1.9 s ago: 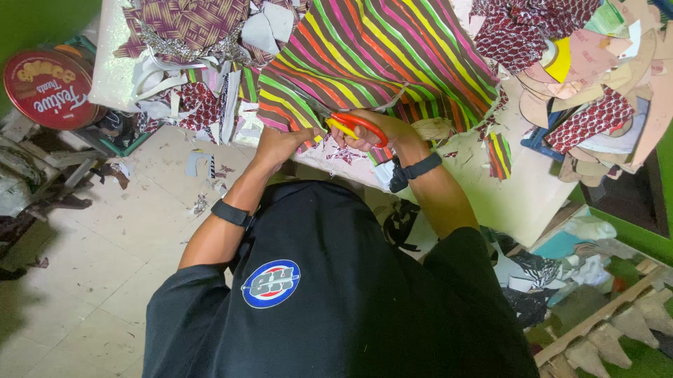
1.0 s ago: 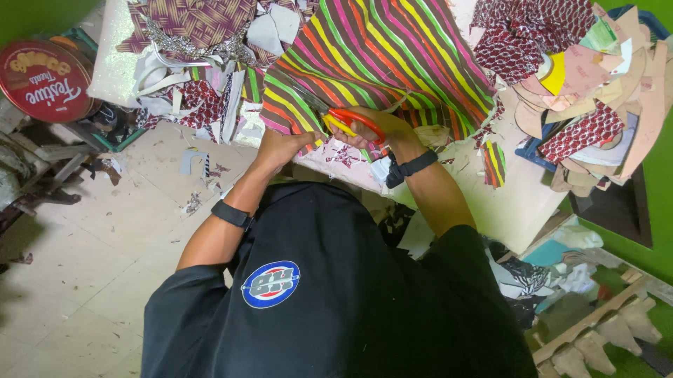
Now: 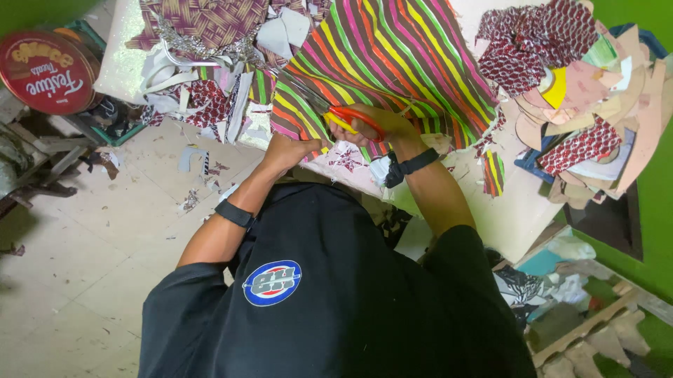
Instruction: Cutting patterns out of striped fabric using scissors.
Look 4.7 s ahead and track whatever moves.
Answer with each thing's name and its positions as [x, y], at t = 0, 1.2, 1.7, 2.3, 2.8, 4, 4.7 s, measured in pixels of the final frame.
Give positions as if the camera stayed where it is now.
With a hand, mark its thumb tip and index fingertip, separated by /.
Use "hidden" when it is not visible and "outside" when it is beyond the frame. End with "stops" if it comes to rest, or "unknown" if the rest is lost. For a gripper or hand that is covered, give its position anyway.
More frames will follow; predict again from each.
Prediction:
scissors with orange and yellow handles: [334, 113] [331, 94] [422, 86] [461, 108] [404, 100] [449, 157] [444, 156]
large striped fabric sheet: [389, 61] [404, 84] stops
small striped fabric piece: [297, 116] [307, 116] [307, 95] [327, 115] [327, 120] [352, 93] [409, 83]
left hand: [324, 144]/[321, 132] [329, 144]/[325, 121] [312, 99]/[313, 94] [333, 116]/[337, 109] [332, 118]/[334, 112] [365, 122]/[367, 125] [389, 134]/[389, 92]
right hand: [337, 109]/[337, 130] [352, 107]/[329, 116] [415, 99]/[425, 99] [447, 115]/[446, 109] [397, 104]/[417, 101] [426, 150]/[428, 141] [420, 149]/[425, 135]

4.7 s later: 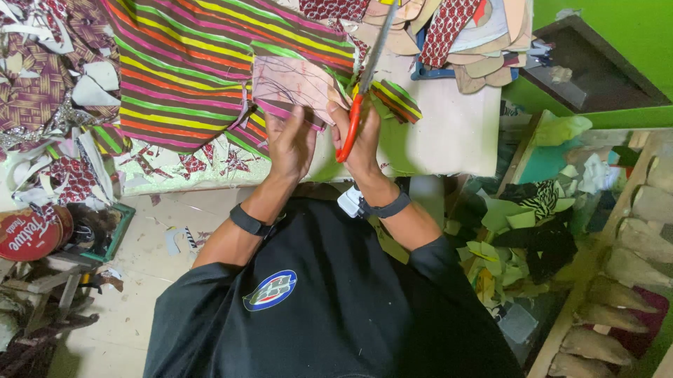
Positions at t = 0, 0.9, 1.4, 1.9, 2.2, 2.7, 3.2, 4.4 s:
scissors with orange and yellow handles: [360, 97] [367, 98] [365, 95] [367, 92] [358, 97] [357, 99] [354, 148] [339, 150]
small striped fabric piece: [286, 59] [290, 59] [294, 52] [294, 48] [291, 52] [293, 53] [278, 57] [293, 74]
pink pattern template: [297, 84] [300, 85] [302, 88] [302, 90] [297, 93] [298, 93] [282, 95] [295, 109]
left hand: [300, 109]/[283, 77] [295, 99]/[269, 67] [302, 88]/[294, 69] [299, 86]/[297, 70] [304, 93]/[293, 73] [303, 90]/[297, 76] [286, 93]/[280, 82] [299, 106]/[295, 91]
right hand: [333, 104]/[334, 90] [337, 110]/[356, 103] [338, 112]/[359, 107] [338, 115]/[358, 103] [334, 121]/[350, 108] [333, 118]/[352, 107] [351, 149]/[342, 148] [352, 168]/[326, 160]

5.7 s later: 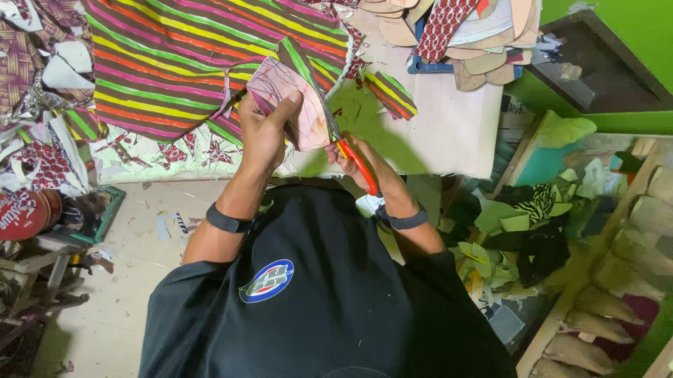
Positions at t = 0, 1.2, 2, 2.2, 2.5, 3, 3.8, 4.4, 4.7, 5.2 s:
small striped fabric piece: [291, 59] [291, 57] [295, 62] [296, 64] [300, 67] [272, 103] stops
pink pattern template: [290, 101] [289, 102] [290, 107] [291, 108] [292, 110] [295, 113] [298, 116] [302, 120] stops
left hand: [296, 95]/[291, 83] [295, 97]/[291, 86] [299, 102]/[293, 86] [299, 102]/[294, 88] [301, 105]/[299, 90] [304, 107]/[303, 96] [306, 110]/[305, 93] [309, 114]/[309, 102] [308, 113]/[300, 85] [304, 116]/[298, 84]
right hand: [344, 165]/[330, 151] [334, 157]/[336, 159] [339, 161]/[342, 156] [342, 162]/[342, 156] [339, 162]/[344, 156] [345, 155]/[343, 153] [339, 170]/[344, 151] [349, 171]/[348, 150] [352, 167]/[344, 149] [347, 177]/[340, 147]

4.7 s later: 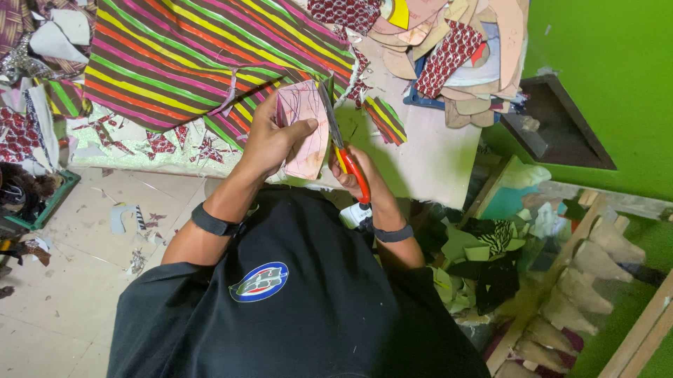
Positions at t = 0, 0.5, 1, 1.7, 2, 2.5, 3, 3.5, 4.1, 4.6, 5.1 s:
scissors with orange and yellow handles: [340, 147] [341, 149] [341, 148] [339, 148] [340, 148] [339, 145] [357, 138] [364, 107] [382, 108] [389, 110] [361, 116]
small striped fabric piece: [282, 109] [280, 110] [280, 111] [284, 114] [285, 115] [286, 116] [283, 115] [304, 127] [306, 112] [316, 62] [302, 64]
pink pattern template: [305, 126] [303, 129] [304, 129] [306, 134] [307, 134] [306, 137] [305, 136] [311, 151] [319, 132] [317, 90] [292, 86]
left hand: [315, 122]/[311, 95] [310, 124]/[309, 94] [311, 126]/[310, 103] [316, 129]/[315, 106] [316, 129]/[315, 106] [315, 132]/[317, 110] [316, 134]/[315, 110] [321, 150]/[325, 130] [300, 138]/[301, 126] [310, 127]/[298, 77] [296, 97]/[278, 75]
right hand: [345, 180]/[335, 163] [342, 188]/[334, 160] [346, 187]/[334, 163] [344, 185]/[331, 158] [345, 183]/[335, 161] [346, 182]/[331, 154] [353, 175]/[338, 148] [332, 126]/[346, 113] [343, 120]/[361, 113] [352, 98]/[371, 99] [327, 107]/[345, 109]

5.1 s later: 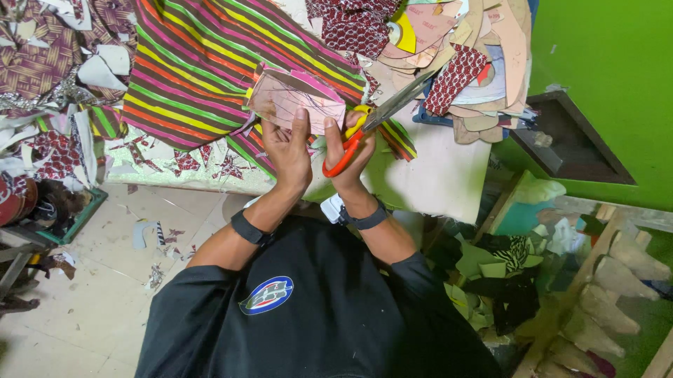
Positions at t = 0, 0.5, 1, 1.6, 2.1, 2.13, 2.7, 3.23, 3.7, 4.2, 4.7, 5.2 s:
scissors with orange and yellow handles: [362, 128] [353, 163] [340, 180] [334, 180] [334, 181] [334, 180] [335, 178] [332, 178] [333, 178] [332, 175] stops
small striped fabric piece: [305, 82] [285, 75] [278, 60] [277, 68] [275, 69] stops
pink pattern template: [297, 103] [272, 101] [286, 107] [285, 112] stops
left hand: [300, 113]/[284, 94] [275, 107]/[269, 78] [287, 106]/[286, 84] [286, 112]/[286, 95] [285, 110]/[285, 97] [285, 110]/[285, 96] [282, 112]/[281, 96] stops
right hand: [329, 120]/[346, 122] [361, 194]/[340, 171] [348, 220]/[329, 192] [348, 213]/[325, 193] [336, 192]/[328, 198] [335, 195]/[327, 197] [352, 219]/[321, 195] [335, 212]/[321, 192] [335, 188]/[326, 194] [350, 209]/[323, 190] [364, 211]/[323, 194] [343, 202]/[325, 189]

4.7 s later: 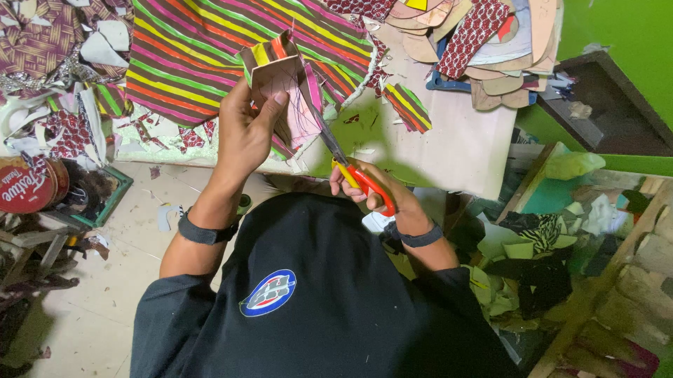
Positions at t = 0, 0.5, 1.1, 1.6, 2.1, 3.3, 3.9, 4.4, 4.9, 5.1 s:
small striped fabric piece: [270, 51] [275, 52] [271, 53] [268, 51] [269, 53] [277, 58] [280, 58] [282, 59] [282, 57] [278, 50]
right hand: [375, 203]/[335, 182] [354, 193]/[338, 177] [346, 177]/[338, 176] [362, 201]/[335, 173] [353, 189]/[334, 173] [371, 199]/[330, 172] [365, 200]/[334, 173] [363, 199]/[332, 169] [357, 200]/[336, 171] [355, 200]/[336, 172]

